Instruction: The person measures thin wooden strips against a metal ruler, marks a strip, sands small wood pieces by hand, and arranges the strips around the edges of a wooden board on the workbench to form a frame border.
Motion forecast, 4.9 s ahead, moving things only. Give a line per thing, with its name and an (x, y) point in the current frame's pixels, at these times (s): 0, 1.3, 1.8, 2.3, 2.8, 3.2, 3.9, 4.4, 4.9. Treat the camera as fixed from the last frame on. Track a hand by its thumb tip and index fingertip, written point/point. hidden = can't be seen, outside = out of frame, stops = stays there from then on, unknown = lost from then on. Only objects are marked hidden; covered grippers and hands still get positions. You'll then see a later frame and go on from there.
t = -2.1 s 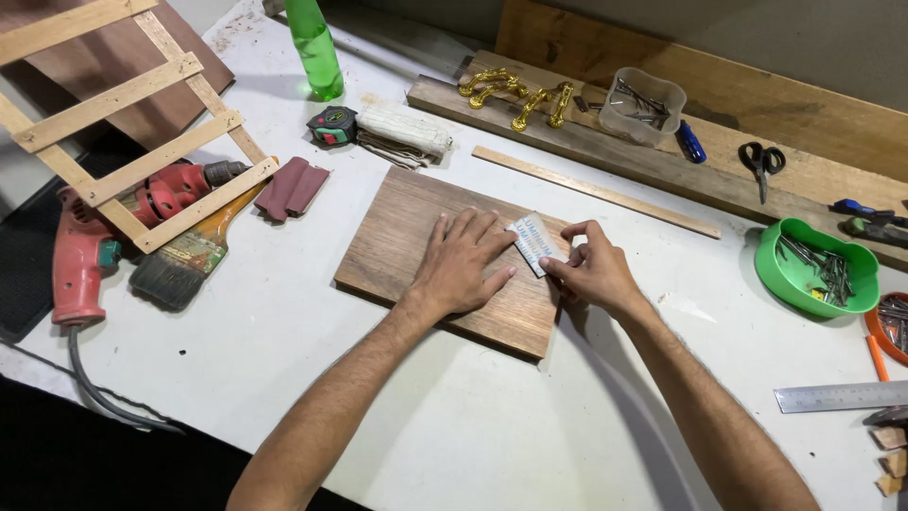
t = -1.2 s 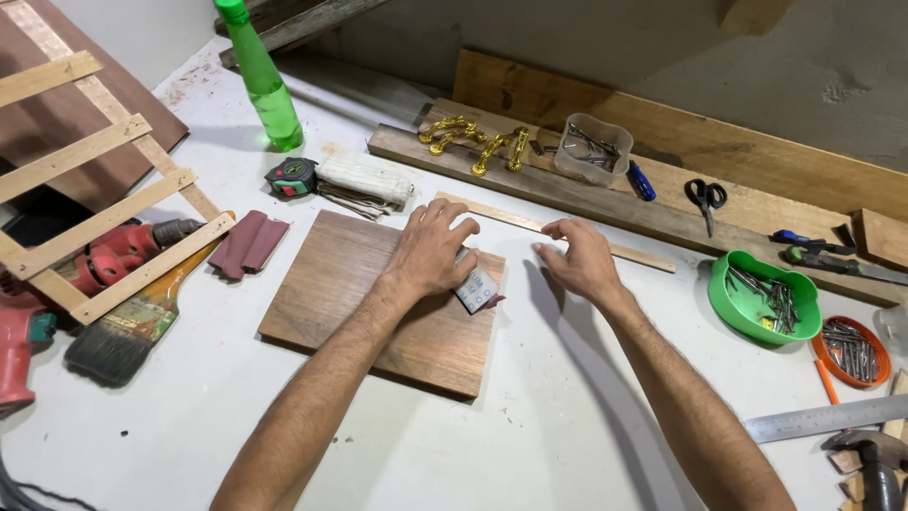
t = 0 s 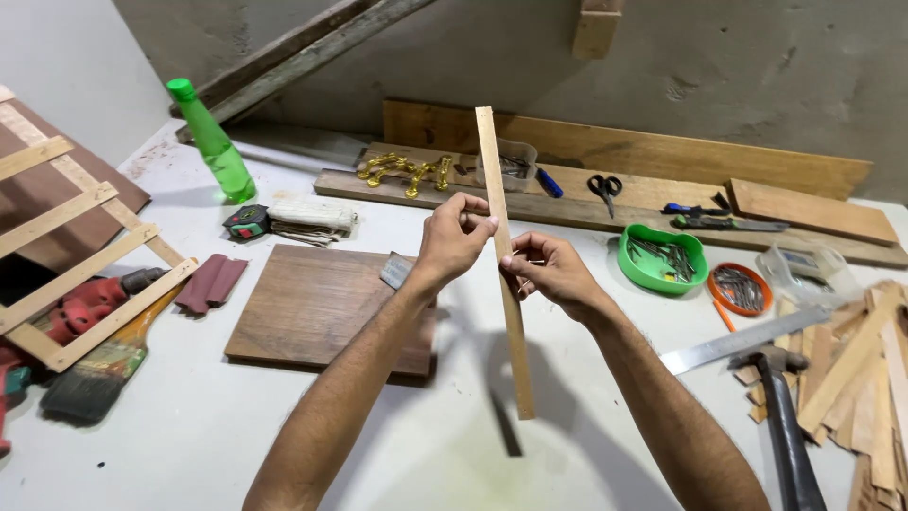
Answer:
folded sandpaper with grey printed back: (397, 271) (397, 271) (397, 271) (388, 283) (378, 272) (451, 262) (554, 346) (554, 297) (554, 312)
thin light wooden strip: (505, 263) (556, 327) stops
left hand: (494, 220)/(485, 209) (552, 290)/(545, 279) (518, 267)/(511, 251) (356, 253)/(346, 243) (359, 266)/(359, 260) (432, 260)/(435, 241) (541, 351)/(546, 333) (536, 304)/(546, 284) (533, 321)/(550, 304)
right hand: (507, 260)/(504, 259) (563, 307)/(563, 295) (537, 276)/(548, 262) (395, 287)/(412, 278) (385, 275)/(388, 264) (468, 267)/(451, 265) (576, 364)/(561, 341) (580, 316)/(559, 287) (588, 333)/(561, 305)

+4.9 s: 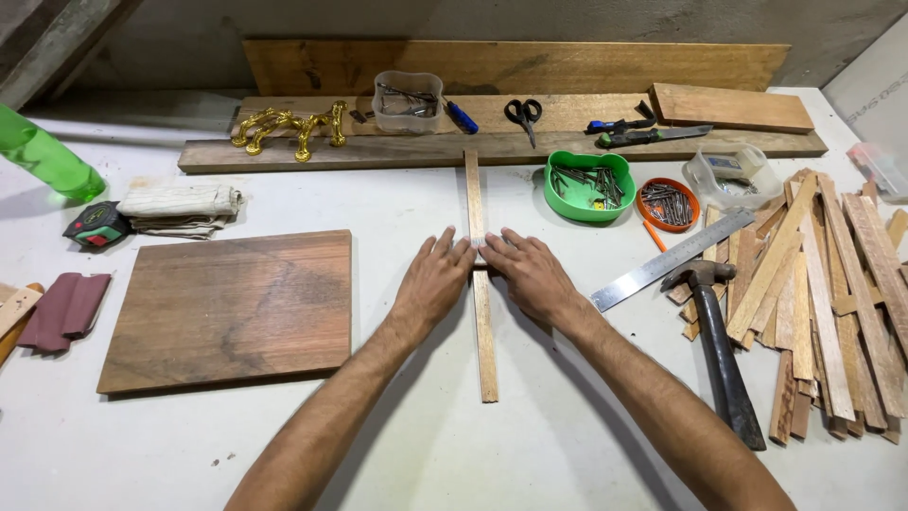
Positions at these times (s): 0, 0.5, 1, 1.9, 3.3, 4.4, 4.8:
folded sandpaper with grey printed back: (478, 254) (482, 316) (473, 219) (485, 299) (488, 302) (479, 240) (482, 308)
left hand: (455, 268)/(471, 247) (452, 337)/(471, 304) (453, 226)/(460, 203) (461, 323)/(479, 285) (481, 344)/(480, 304) (465, 277)/(473, 238) (463, 353)/(472, 311)
right hand: (512, 272)/(481, 247) (523, 328)/(485, 301) (500, 229)/(474, 202) (525, 308)/(490, 282) (525, 330)/(488, 298) (519, 259)/(483, 234) (524, 328)/(484, 303)

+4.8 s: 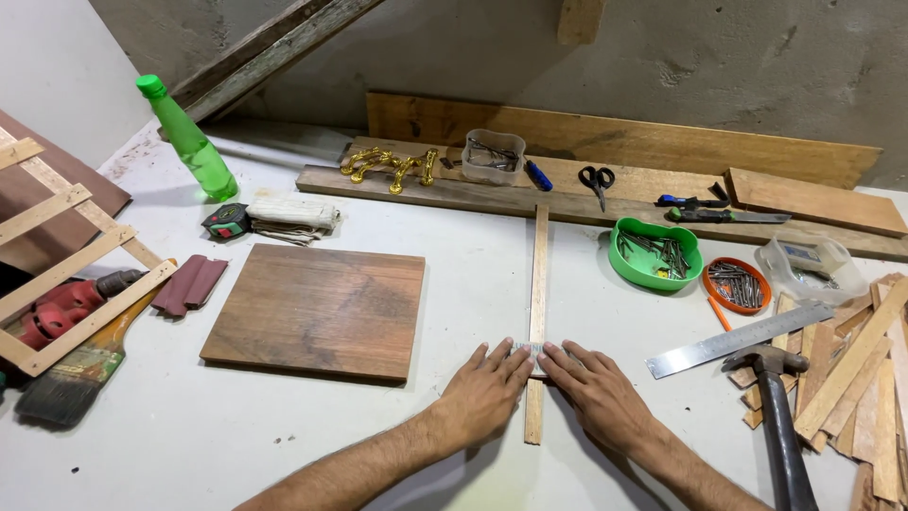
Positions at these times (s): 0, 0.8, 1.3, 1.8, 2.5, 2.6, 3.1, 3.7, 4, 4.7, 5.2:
folded sandpaper with grey printed back: (536, 361) (533, 247) (538, 335) (545, 277) (529, 248) (515, 245) (446, 292) (542, 298) (597, 307) (666, 315) (676, 322)
left hand: (514, 395)/(529, 357) (511, 278)/(528, 242) (516, 363)/(535, 324) (529, 303)/(541, 268) (525, 225)/(521, 237) (508, 216)/(503, 233) (419, 236)/(433, 265) (513, 289)/(507, 296) (571, 293)/(565, 297) (657, 296)/(638, 298) (601, 291)/(585, 280)
right hand: (577, 385)/(541, 353) (565, 267)/(541, 238) (585, 362)/(549, 324) (578, 294)/(555, 267) (551, 234)/(541, 232) (537, 239)/(531, 249) (450, 301)/(441, 320) (561, 287)/(561, 296) (620, 298)/(631, 316) (698, 303)/(711, 299) (639, 291)/(652, 288)

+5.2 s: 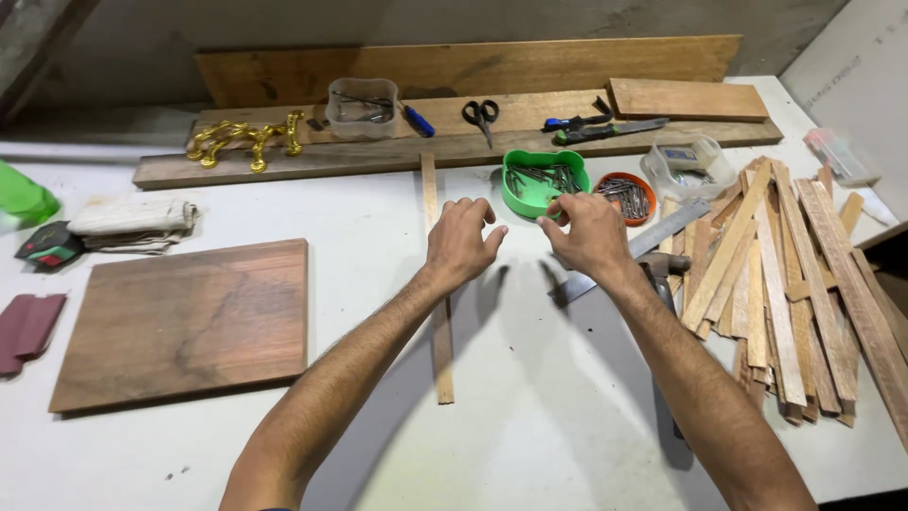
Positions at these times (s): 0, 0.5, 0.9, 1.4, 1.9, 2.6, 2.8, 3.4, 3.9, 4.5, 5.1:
thin light wooden strip: (436, 267) (432, 278) (414, 264) (319, 307) (323, 316) (353, 310) (353, 310) (353, 310) (353, 310) (323, 316) (330, 316)
steel ruler: (641, 244) (641, 244) (641, 244) (641, 244) (641, 244) (644, 246) (655, 242) (655, 228) (488, 236) (362, 289) (336, 301)
left hand: (505, 232)/(488, 224) (390, 268)/(374, 257) (338, 280)/(323, 268) (273, 314)/(257, 300) (328, 300)/(312, 282) (573, 290)/(550, 272) (599, 299)/(579, 270) (607, 266)/(592, 256) (405, 246)/(381, 243) (174, 303)/(168, 308) (189, 333)/(181, 322)
right hand: (541, 223)/(554, 217) (418, 261)/(442, 231) (409, 263)/(412, 234) (336, 311)/(322, 294) (375, 293)/(371, 271) (613, 269)/(615, 250) (640, 272)/(641, 255) (630, 270)/(657, 221) (485, 259)/(491, 236) (343, 313)/(334, 292) (316, 325)/(310, 302)

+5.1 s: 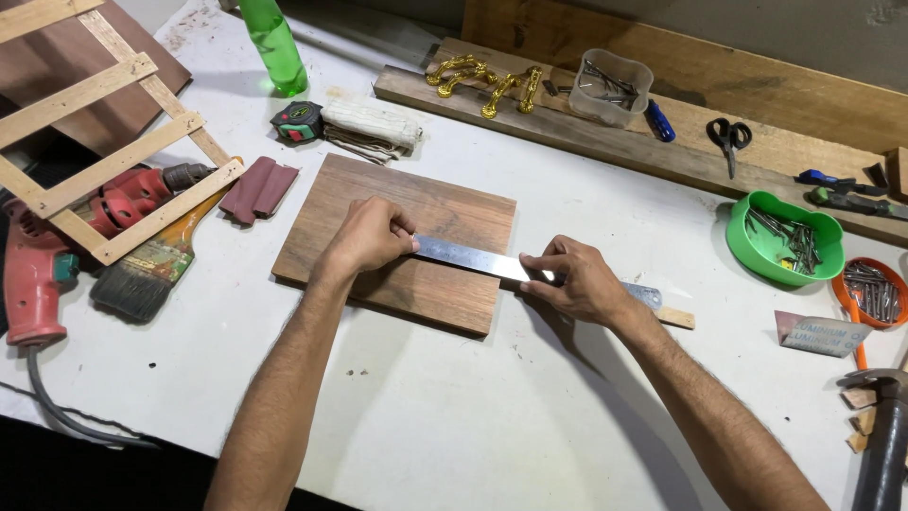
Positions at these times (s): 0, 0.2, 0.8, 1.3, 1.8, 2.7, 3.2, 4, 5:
thin light wooden strip: (518, 281) (541, 289) stops
steel ruler: (533, 271) (530, 270) (529, 278) (598, 271) (691, 331) (665, 330) (660, 296) (540, 166) (527, 162)
left hand: (416, 247)/(409, 233) (415, 250)/(411, 236) (412, 254)/(410, 242) (484, 247)/(467, 223) (581, 295)/(569, 284) (570, 296)/(559, 282) (567, 281)/(557, 253) (496, 156)/(512, 137) (485, 219)/(482, 188)
right hand: (524, 291)/(522, 265) (522, 290)/(518, 266) (521, 298)/(518, 270) (600, 294)/(598, 262) (701, 354)/(698, 322) (680, 353)/(678, 325) (659, 317)/(653, 286) (592, 185)/(592, 162) (575, 256)/(575, 235)

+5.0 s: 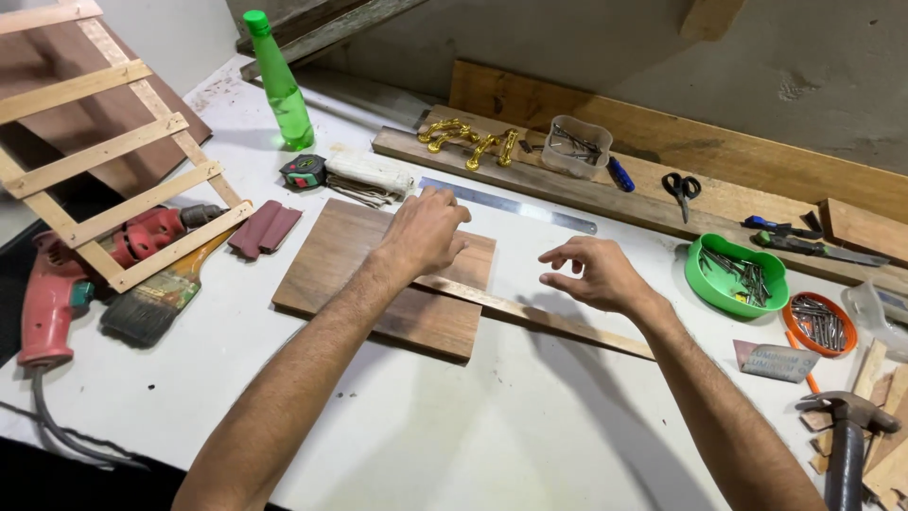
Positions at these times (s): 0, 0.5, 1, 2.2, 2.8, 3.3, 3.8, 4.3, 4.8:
thin light wooden strip: (518, 312) (482, 278) (438, 257) (607, 306) (590, 301) (496, 295) (479, 291) (424, 243) (431, 245)
dark rectangular wooden board: (389, 278) (389, 278) (383, 279) (566, 326) (550, 322) (426, 307) stops
left hand: (465, 246)/(462, 221) (400, 271)/(393, 243) (343, 260)/(322, 233) (502, 293)/(481, 257) (486, 286)/(475, 261) (391, 274)/(387, 246) (372, 271)/(366, 250) (334, 221)/(326, 201) (423, 206)/(422, 186)
right hand: (543, 278)/(543, 261) (511, 302)/(503, 282) (442, 269)/(435, 254) (623, 318)/(615, 303) (607, 318)/(626, 292) (508, 314)/(533, 291) (510, 314)/(521, 290) (489, 273)/(488, 258) (530, 247)/(550, 228)

